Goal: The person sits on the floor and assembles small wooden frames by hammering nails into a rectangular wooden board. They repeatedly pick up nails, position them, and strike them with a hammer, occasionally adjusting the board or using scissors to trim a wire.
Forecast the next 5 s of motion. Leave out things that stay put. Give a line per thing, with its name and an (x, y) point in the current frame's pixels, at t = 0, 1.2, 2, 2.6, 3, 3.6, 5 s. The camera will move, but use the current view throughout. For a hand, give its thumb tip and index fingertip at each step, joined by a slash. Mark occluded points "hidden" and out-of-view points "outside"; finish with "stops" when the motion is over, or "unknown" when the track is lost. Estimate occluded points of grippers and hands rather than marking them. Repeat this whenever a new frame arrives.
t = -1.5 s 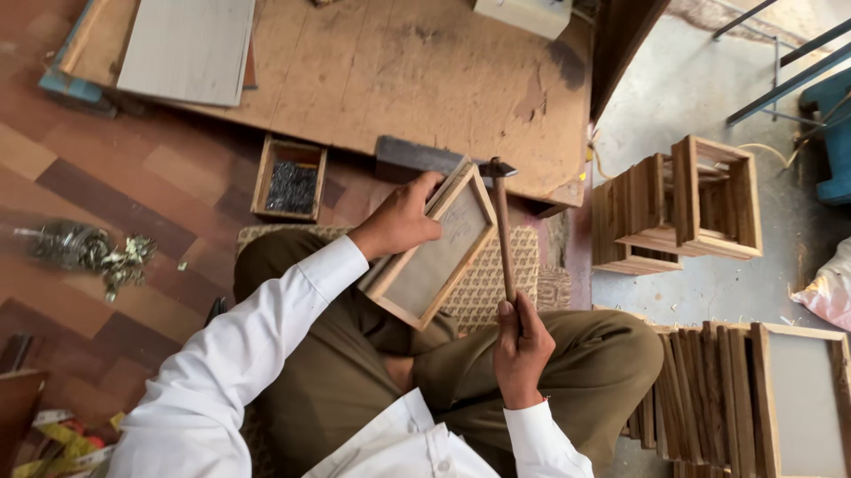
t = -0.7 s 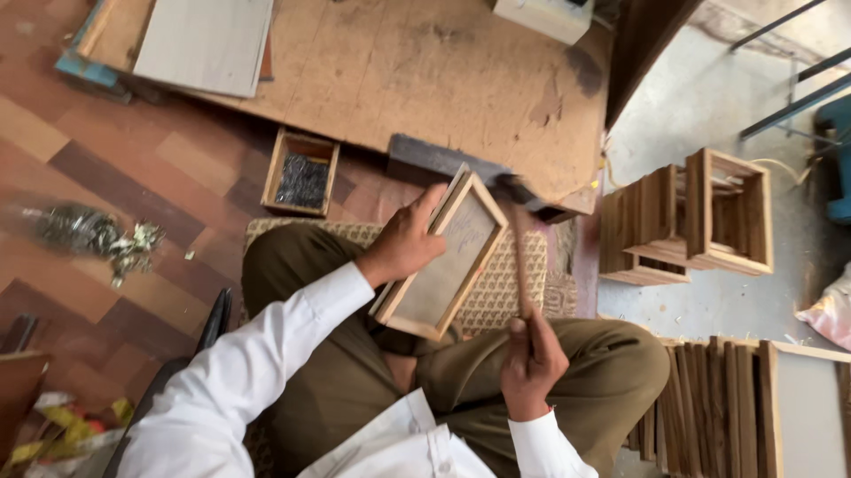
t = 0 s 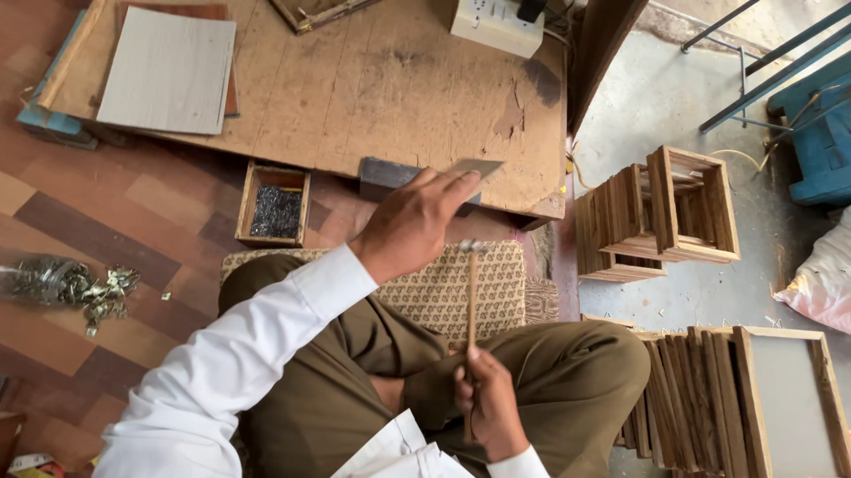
small wooden frame with grey backing board: (456, 183) (407, 153) (389, 136) (389, 136) (389, 136) (397, 127) (401, 126)
hammer with wooden handle: (471, 332) (445, 378) stops
large metal scissors: (208, 309) (208, 309) (208, 309) (110, 273) (490, 225) (461, 256) (554, 217)
left hand: (441, 209)/(467, 176) (491, 197)/(493, 197) (270, 287)/(257, 256) (148, 294)/(133, 276) (444, 182)/(451, 165) (422, 191)/(451, 181) (446, 164)/(449, 160)
right hand: (474, 348)/(458, 346) (486, 322)/(483, 314) (493, 300)/(491, 296) (365, 309)/(375, 266) (483, 209)/(503, 184) (459, 224)/(468, 207) (546, 202)/(557, 182)

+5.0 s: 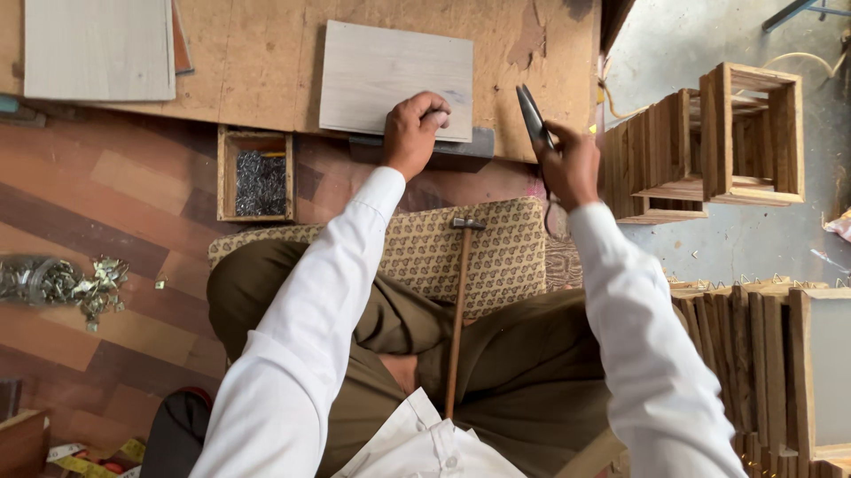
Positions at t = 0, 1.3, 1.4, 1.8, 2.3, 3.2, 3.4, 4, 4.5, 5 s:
small wooden frame with grey backing board: (396, 81) (407, 87) (407, 89) (405, 91) (406, 92) (394, 78) (390, 69) (426, 111) stops
hammer with wooden handle: (459, 312) (490, 287) (501, 241) (499, 196) (509, 192) (515, 178) (494, 192) (495, 186) (477, 179) (465, 175)
large metal scissors: (545, 157) (552, 102) stops
left hand: (442, 114)/(445, 110) (450, 129)/(451, 130) (451, 128)/(451, 128) (450, 126)/(452, 129) (445, 125)/(453, 127) (440, 120)/(444, 120) (440, 122)/(445, 120) (361, 113)/(345, 87) (355, 116)/(351, 115) (357, 117)/(357, 110)
right hand: (538, 142)/(549, 121) (480, 310)/(480, 289) (491, 282)/(496, 262) (503, 240)/(511, 222) (510, 240)/(515, 221) (514, 232)/(517, 216) (511, 230)/(512, 215) (502, 224)/(508, 216) (482, 217)/(487, 208) (473, 214)/(478, 202)

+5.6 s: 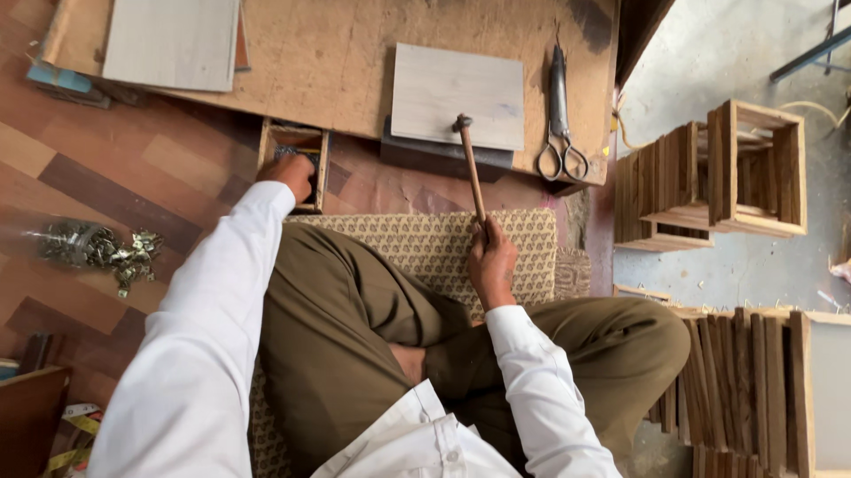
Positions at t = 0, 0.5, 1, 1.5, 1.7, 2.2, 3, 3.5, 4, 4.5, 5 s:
small wooden frame with grey backing board: (457, 97) (457, 97) (457, 97) (457, 97) (457, 97) (457, 97) (448, 90) (448, 88) (453, 90) (459, 92) (483, 116)
hammer with wooden handle: (475, 187) (476, 188) (477, 192) (477, 194) (478, 192) (462, 180) (459, 164) (460, 176) (461, 174) (460, 318) (451, 325)
left hand: (302, 179)/(312, 171) (315, 142)/(315, 144) (400, 125)/(404, 123) (401, 132)/(404, 130) (405, 132)/(407, 131) (410, 136)/(413, 133) (398, 134)/(409, 110) (402, 135)/(413, 110) (406, 129)/(415, 104) (411, 107)/(402, 98) (447, 164)/(446, 155)
right hand: (479, 225)/(483, 215) (477, 225)/(482, 216) (479, 228)/(483, 220) (479, 233)/(484, 223) (479, 234)/(485, 224) (471, 231)/(477, 216) (473, 217)/(479, 199) (477, 218)/(481, 209) (482, 219)/(486, 208) (471, 329)/(463, 333) (484, 242)/(500, 228)

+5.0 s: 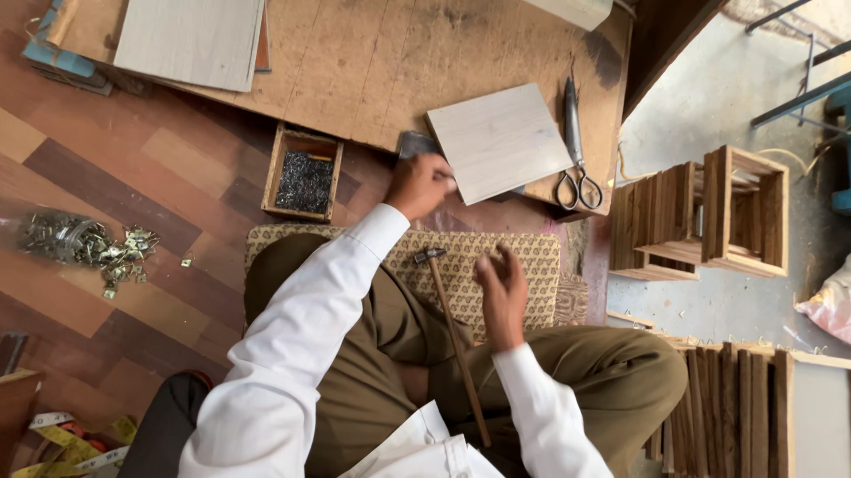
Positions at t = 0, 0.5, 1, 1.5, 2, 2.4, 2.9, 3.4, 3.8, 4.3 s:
small wooden frame with grey backing board: (499, 142) (472, 126) (454, 125) stops
small metal hanger hook: (185, 263) (185, 263) (295, 249) (391, 236) (475, 226) (461, 201) stops
left hand: (452, 182)/(451, 173) (246, 220)/(240, 205) (188, 247)/(190, 243) (385, 217)/(388, 202) (441, 202)/(438, 190) (445, 197)/(445, 190) (447, 199)/(448, 196) stops
right hand: (483, 263)/(499, 248) (487, 182)/(489, 182) (505, 221)/(505, 212) (452, 250)/(457, 230) (481, 224)/(477, 225) (470, 201)/(464, 200) (469, 203)/(463, 205) (473, 204)/(466, 205) (470, 203)/(461, 206) (466, 200)/(459, 203)

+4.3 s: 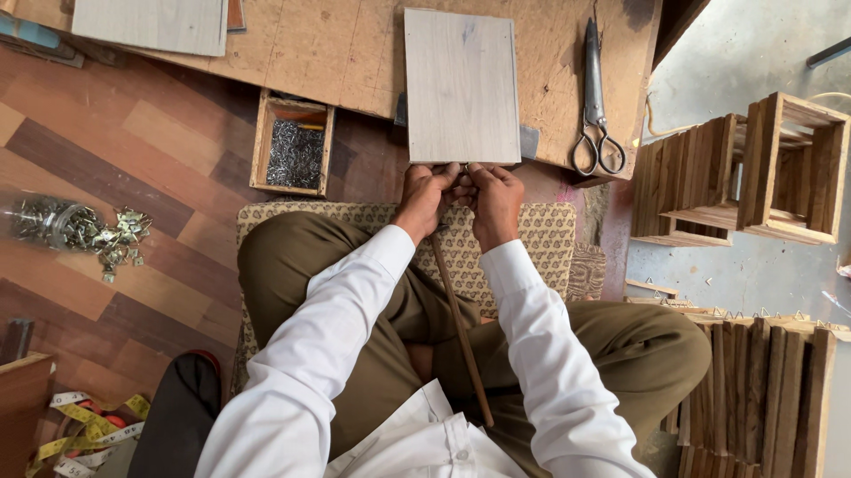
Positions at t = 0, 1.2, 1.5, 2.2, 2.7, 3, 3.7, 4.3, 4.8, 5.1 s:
small wooden frame with grey backing board: (461, 86) (465, 86) (464, 85) (465, 55) stops
hammer with wooden handle: (460, 325) (460, 325) (460, 325) (461, 314) (476, 305) (482, 307) (483, 315) (481, 318) (483, 316) (515, 234)
small metal hanger hook: (464, 167) (466, 167) (465, 166) (464, 131) stops
left hand: (457, 163)/(461, 164) (457, 162)/(463, 166) (456, 162)/(463, 160) (450, 127)/(449, 142) (294, 147)/(299, 142) (296, 161)/(308, 154) (298, 138)/(298, 128) (449, 104)/(454, 103) (454, 112)/(455, 115) (458, 118)/(458, 118)
right hand: (474, 164)/(467, 167) (473, 163)/(465, 168) (472, 160)/(464, 167) (447, 306)/(455, 284) (459, 277)/(463, 267) (468, 274)/(472, 267) (473, 273)/(473, 266) (477, 289)/(475, 278) (478, 338)/(462, 332) (503, 286)/(502, 273)

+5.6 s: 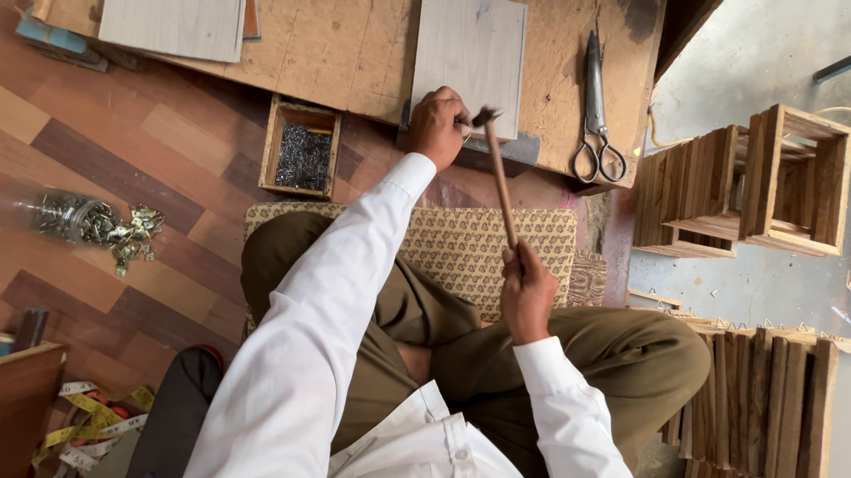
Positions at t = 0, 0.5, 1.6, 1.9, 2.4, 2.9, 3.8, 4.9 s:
small wooden frame with grey backing board: (468, 65) (470, 74) (469, 58) (497, 50) (518, 149) (474, 67) stops
hammer with wooden handle: (505, 206) (538, 183) (486, 325) (477, 341) (477, 341) (477, 341) (489, 314) (510, 217)
left hand: (463, 129)/(461, 126) (447, 111)/(452, 110) (460, 135)/(459, 136) (484, 59)/(486, 62) (404, 82)/(406, 86) (311, 163)/(321, 160) (439, 118)/(442, 118) (460, 128)/(465, 128)
right hand: (509, 251)/(517, 234) (523, 249)/(533, 231) (490, 349)/(477, 351) (507, 315)/(511, 294) (564, 235)/(546, 233) (499, 132)/(504, 96) (477, 292)/(489, 269) (504, 256)/(508, 246)

